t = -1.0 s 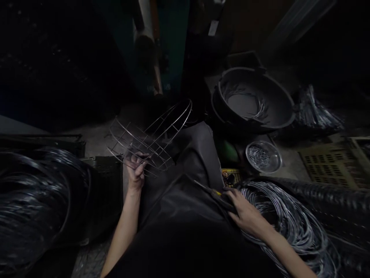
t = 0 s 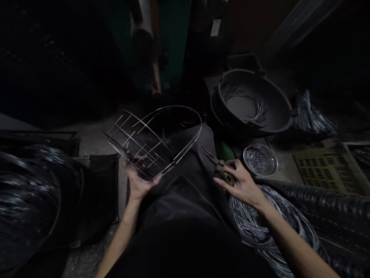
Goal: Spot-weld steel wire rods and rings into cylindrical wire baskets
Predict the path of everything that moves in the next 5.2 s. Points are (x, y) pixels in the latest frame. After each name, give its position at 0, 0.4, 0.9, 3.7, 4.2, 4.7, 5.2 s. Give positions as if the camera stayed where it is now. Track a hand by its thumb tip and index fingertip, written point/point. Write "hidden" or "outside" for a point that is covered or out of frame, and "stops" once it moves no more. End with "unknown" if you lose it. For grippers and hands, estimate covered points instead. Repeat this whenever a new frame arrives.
wire basket with arched handle: (149, 143) (146, 144) (145, 151) (134, 139) (134, 145) (143, 143) (145, 139)
yellow and black long-nose pliers: (221, 167) (210, 160) (204, 161) (235, 150) hidden hidden hidden
left hand: (160, 175)/(134, 153) (160, 176)/(130, 152) (161, 178)/(130, 160) (120, 148)/(130, 144) (116, 149)/(125, 149) (126, 148)/(130, 145) (126, 143)/(127, 144)
right hand: (216, 177)/(215, 170) (206, 168)/(207, 162) (203, 169)/(203, 167) (231, 150)/(238, 148) (232, 136)/(241, 139) (226, 139)/(231, 140) (188, 111)/(182, 100)

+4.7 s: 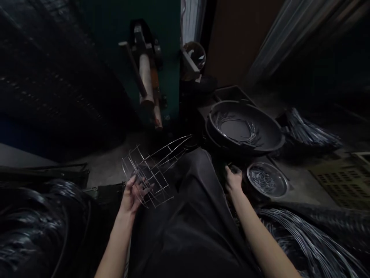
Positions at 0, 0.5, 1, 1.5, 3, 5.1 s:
wire basket with arched handle: (150, 171) (152, 168) (150, 167) (150, 169) (151, 169) (132, 171)
left hand: (136, 177)/(139, 174) (135, 173)/(136, 173) (134, 171)/(136, 170) (135, 172)/(138, 170) (136, 173)/(138, 172) (119, 186)/(118, 176)
right hand: (228, 162)/(232, 162) (186, 142)/(181, 134) (179, 140)/(177, 136) (179, 140)/(178, 139) (182, 140)/(177, 139) unknown

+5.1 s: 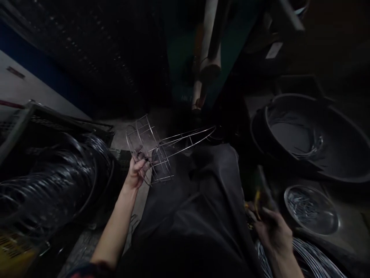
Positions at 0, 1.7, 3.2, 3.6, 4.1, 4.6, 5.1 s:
wire basket with arched handle: (159, 148) (158, 149) (169, 149) (174, 145) (173, 137) (176, 128) (177, 126)
left hand: (145, 161)/(143, 149) (145, 171)/(143, 145) (147, 150)/(154, 150) (153, 145)/(159, 143) (157, 133)/(160, 134) (159, 122)/(162, 127) (160, 119)/(163, 124)

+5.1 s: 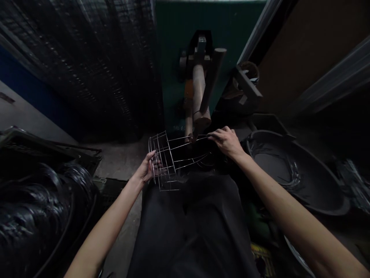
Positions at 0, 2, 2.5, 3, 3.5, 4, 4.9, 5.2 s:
round wire basket body: hidden hidden hidden (192, 194) (202, 202) (199, 204) stops
arched double-wire handle: hidden hidden hidden hidden hidden (289, 145) (221, 165) (222, 171)

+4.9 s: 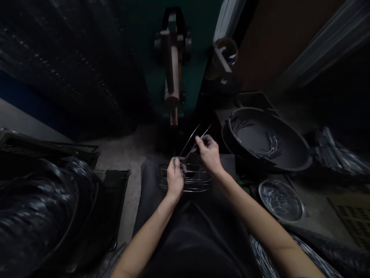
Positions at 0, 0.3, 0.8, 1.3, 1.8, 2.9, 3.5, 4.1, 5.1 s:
round wire basket body: (185, 178) (185, 178) (186, 169) (184, 150) (182, 145) (175, 144) (174, 143) (172, 142) (189, 195)
arched double-wire handle: (195, 141) (196, 145) (186, 144) (182, 128) (175, 128) (175, 129) (171, 125) (171, 127) (182, 132)
left hand: (178, 159)/(183, 163) (179, 158)/(184, 164) (178, 176)/(167, 153) (176, 155)/(161, 129) (174, 147)/(158, 120) (166, 145)/(151, 116) (163, 143)/(148, 114) (160, 143)/(149, 112) (156, 172)/(169, 166)
right hand: (195, 138)/(200, 144) (181, 148)/(181, 152) (179, 136)/(185, 140) (173, 119)/(179, 120) (170, 114)/(178, 114) (173, 112)/(179, 114) (171, 106)/(178, 110) (171, 107)/(177, 109) (210, 139)/(206, 138)

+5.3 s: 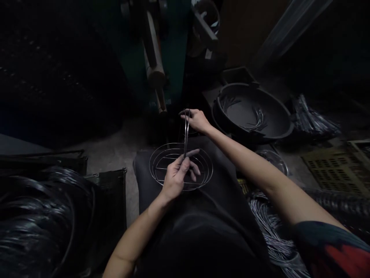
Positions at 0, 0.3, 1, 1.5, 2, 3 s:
round wire basket body: (181, 167) (185, 162) (181, 160) (172, 138) (172, 132) (168, 125)
arched double-wire handle: (187, 131) (183, 123) (178, 126) (168, 109) (168, 109) (167, 112)
left hand: (189, 158)/(197, 152) (181, 139)/(189, 138) (173, 177)/(175, 161) (171, 147)/(151, 127) (168, 138)/(148, 113) (165, 130)/(145, 100)
right hand: (181, 117)/(177, 115) (186, 117)/(183, 100) (174, 137)/(180, 141) (158, 105)/(167, 105) (159, 100)/(169, 101) (163, 90)/(169, 94)

